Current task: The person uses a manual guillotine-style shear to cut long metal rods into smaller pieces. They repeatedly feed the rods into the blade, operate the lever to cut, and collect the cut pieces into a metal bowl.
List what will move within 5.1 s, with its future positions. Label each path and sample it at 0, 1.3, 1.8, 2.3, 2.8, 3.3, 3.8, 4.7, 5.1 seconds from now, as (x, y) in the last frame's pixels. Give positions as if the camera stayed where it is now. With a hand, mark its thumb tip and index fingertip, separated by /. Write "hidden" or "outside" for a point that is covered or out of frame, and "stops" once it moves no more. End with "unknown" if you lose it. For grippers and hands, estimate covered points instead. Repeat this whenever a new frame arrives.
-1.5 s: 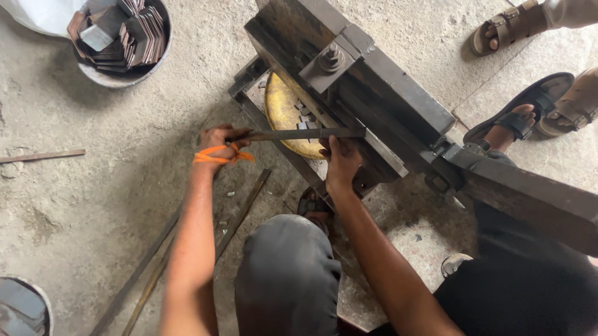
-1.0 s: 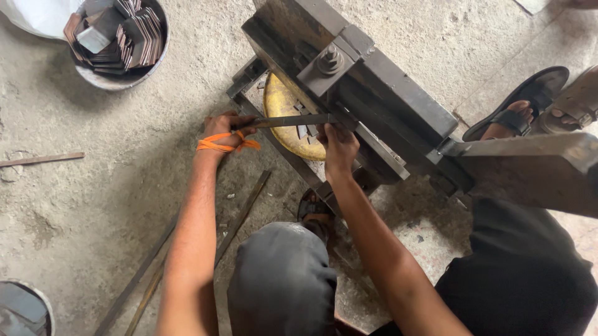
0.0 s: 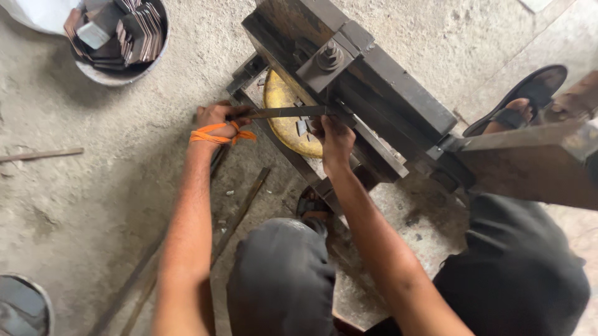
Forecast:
short flat metal strip: (275, 113) (267, 120) (284, 156) (311, 167) (305, 160) (304, 159) (305, 160) (304, 127) (296, 108)
left hand: (251, 120)/(249, 107) (240, 131)/(245, 117) (259, 185)/(263, 168) (293, 198)/(293, 176) (297, 185)/(297, 163) (295, 184)/(294, 163) (296, 188)/(299, 164) (279, 132)/(283, 122) (281, 114)/(287, 104)
right hand: (325, 118)/(322, 117) (314, 119)/(308, 120) (318, 130)/(315, 133) (347, 143)/(341, 142) (341, 132)/(336, 128) (339, 130)/(334, 127) (337, 132)/(333, 130) (338, 136)/(337, 133) (332, 118)/(332, 120)

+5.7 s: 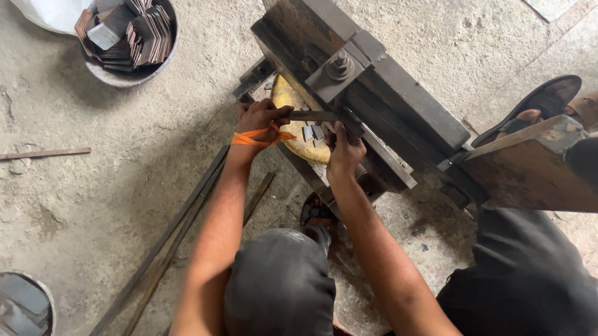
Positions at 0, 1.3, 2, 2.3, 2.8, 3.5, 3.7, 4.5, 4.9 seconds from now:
short flat metal strip: (301, 116) (299, 119) (325, 157) (328, 154) (322, 149) (324, 146) (324, 145) (322, 150) (343, 138)
left hand: (288, 122)/(291, 111) (287, 127)/(289, 115) (302, 177)/(305, 158) (306, 175)/(310, 158) (322, 162)/(323, 143) (323, 160)/(321, 141) (322, 159)/(320, 139) (290, 157)/(285, 147) (301, 140)/(299, 129)
right hand: (338, 123)/(336, 126) (328, 126)/(328, 123) (348, 148)/(346, 149) (344, 155)/(341, 151) (348, 140)/(346, 136) (346, 135)/(343, 133) (345, 136)/(343, 133) (345, 149)/(345, 148) (356, 147)/(357, 145)

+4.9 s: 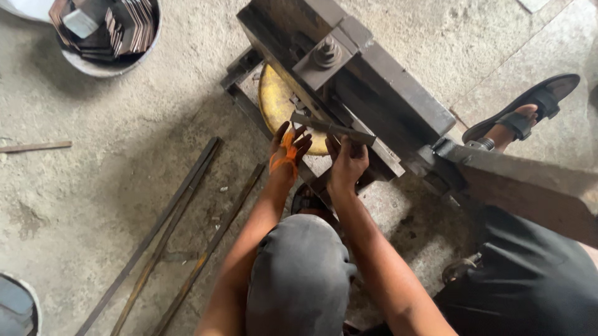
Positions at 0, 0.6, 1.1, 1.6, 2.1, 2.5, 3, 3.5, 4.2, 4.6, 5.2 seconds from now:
short flat metal strip: (333, 128) (316, 112) (311, 106) (310, 107) (308, 108) (309, 124) (328, 148) (329, 137) (325, 129) (325, 126) (323, 123)
left hand: (290, 130)/(288, 119) (295, 111)/(293, 99) (290, 109)/(287, 95) (292, 113)/(288, 99) (289, 112)/(288, 102) (292, 129)/(289, 122) (309, 165)/(310, 155) (321, 141)/(323, 136) (319, 134)/(321, 128) (317, 131)/(318, 126) (314, 128)/(316, 125)
right hand: (345, 137)/(346, 135) (332, 121)/(331, 117) (327, 115)/(326, 112) (327, 115)/(327, 112) (324, 114)/(325, 111) (327, 124)/(327, 121) (344, 142)/(342, 141) (342, 137)/(341, 130) (339, 128)/(335, 125) (337, 126)/(332, 122) (333, 126)/(330, 121)

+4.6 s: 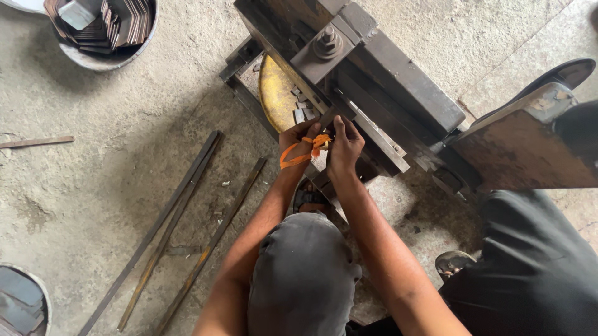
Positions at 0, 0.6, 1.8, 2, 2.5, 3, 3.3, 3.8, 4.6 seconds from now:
short flat metal strip: (327, 119) (325, 117) (335, 111) (334, 107) (331, 103) (332, 104) hidden hidden hidden
long flat metal strip: (207, 249) (207, 249) (207, 249) (207, 249) (207, 249) (207, 249) (207, 249) (207, 249) (200, 260)
left hand: (319, 125)/(320, 119) (316, 121)/(317, 118) (319, 116)/(325, 104) (318, 113)/(325, 103) (318, 108)/(323, 99) (319, 110)/(323, 100) (321, 101)/(323, 101) (287, 155)/(264, 125) (225, 233)/(215, 220)
right hand: (339, 119)/(334, 115) (336, 119)/(332, 114) (343, 135)/(346, 117) (336, 139)/(342, 117) (333, 135)/(338, 113) (334, 135)/(337, 114) (336, 137)/(338, 114) (323, 145)/(319, 137) (290, 165)/(284, 162)

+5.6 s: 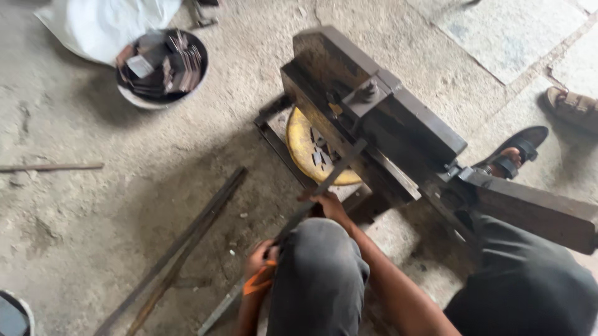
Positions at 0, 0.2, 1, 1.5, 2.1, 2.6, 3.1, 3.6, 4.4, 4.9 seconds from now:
long flat metal strip: (278, 240) (285, 235) (256, 164) (252, 136) (241, 128) (241, 133) (236, 137) (224, 134) (228, 135) (209, 150)
left hand: (275, 248)/(276, 240) (268, 282)/(270, 267) (230, 158)/(209, 150) (235, 124)/(203, 117) (232, 124)/(202, 119) (233, 128)/(199, 125) (231, 132)/(195, 131) (223, 131)/(186, 132) (256, 144)/(249, 127) (251, 149)/(240, 143)
right hand: (310, 192)/(300, 187) (316, 187)/(309, 185) (347, 164)/(337, 166) (344, 142)/(338, 143) (340, 141)/(336, 139) (337, 139)/(333, 138) (337, 139)/(333, 138) (337, 140)/(332, 139) (337, 141)/(331, 144) (327, 160)/(316, 161)

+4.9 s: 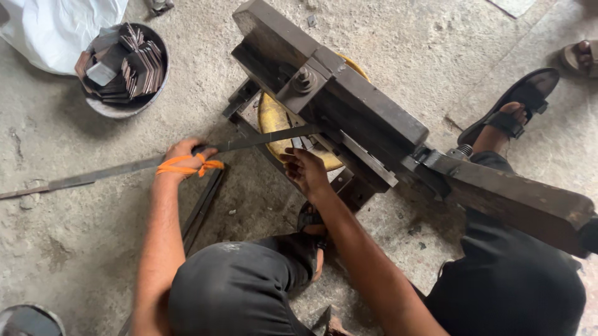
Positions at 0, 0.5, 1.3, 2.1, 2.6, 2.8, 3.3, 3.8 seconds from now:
long flat metal strip: (173, 159) (219, 213) (234, 237) (225, 222) (234, 238) (240, 242) (247, 246) (246, 249)
left hand: (216, 151)/(206, 145) (231, 212)/(229, 208) (221, 256)/(217, 239) (220, 235)/(214, 220) (230, 249)/(224, 233) (236, 256)/(229, 239) (244, 263)/(236, 246) (246, 263)/(237, 247)
right hand: (297, 151)/(288, 152) (287, 161)/(285, 157) (306, 172)/(306, 166) (317, 143)/(309, 140) (321, 143)/(312, 144) stops

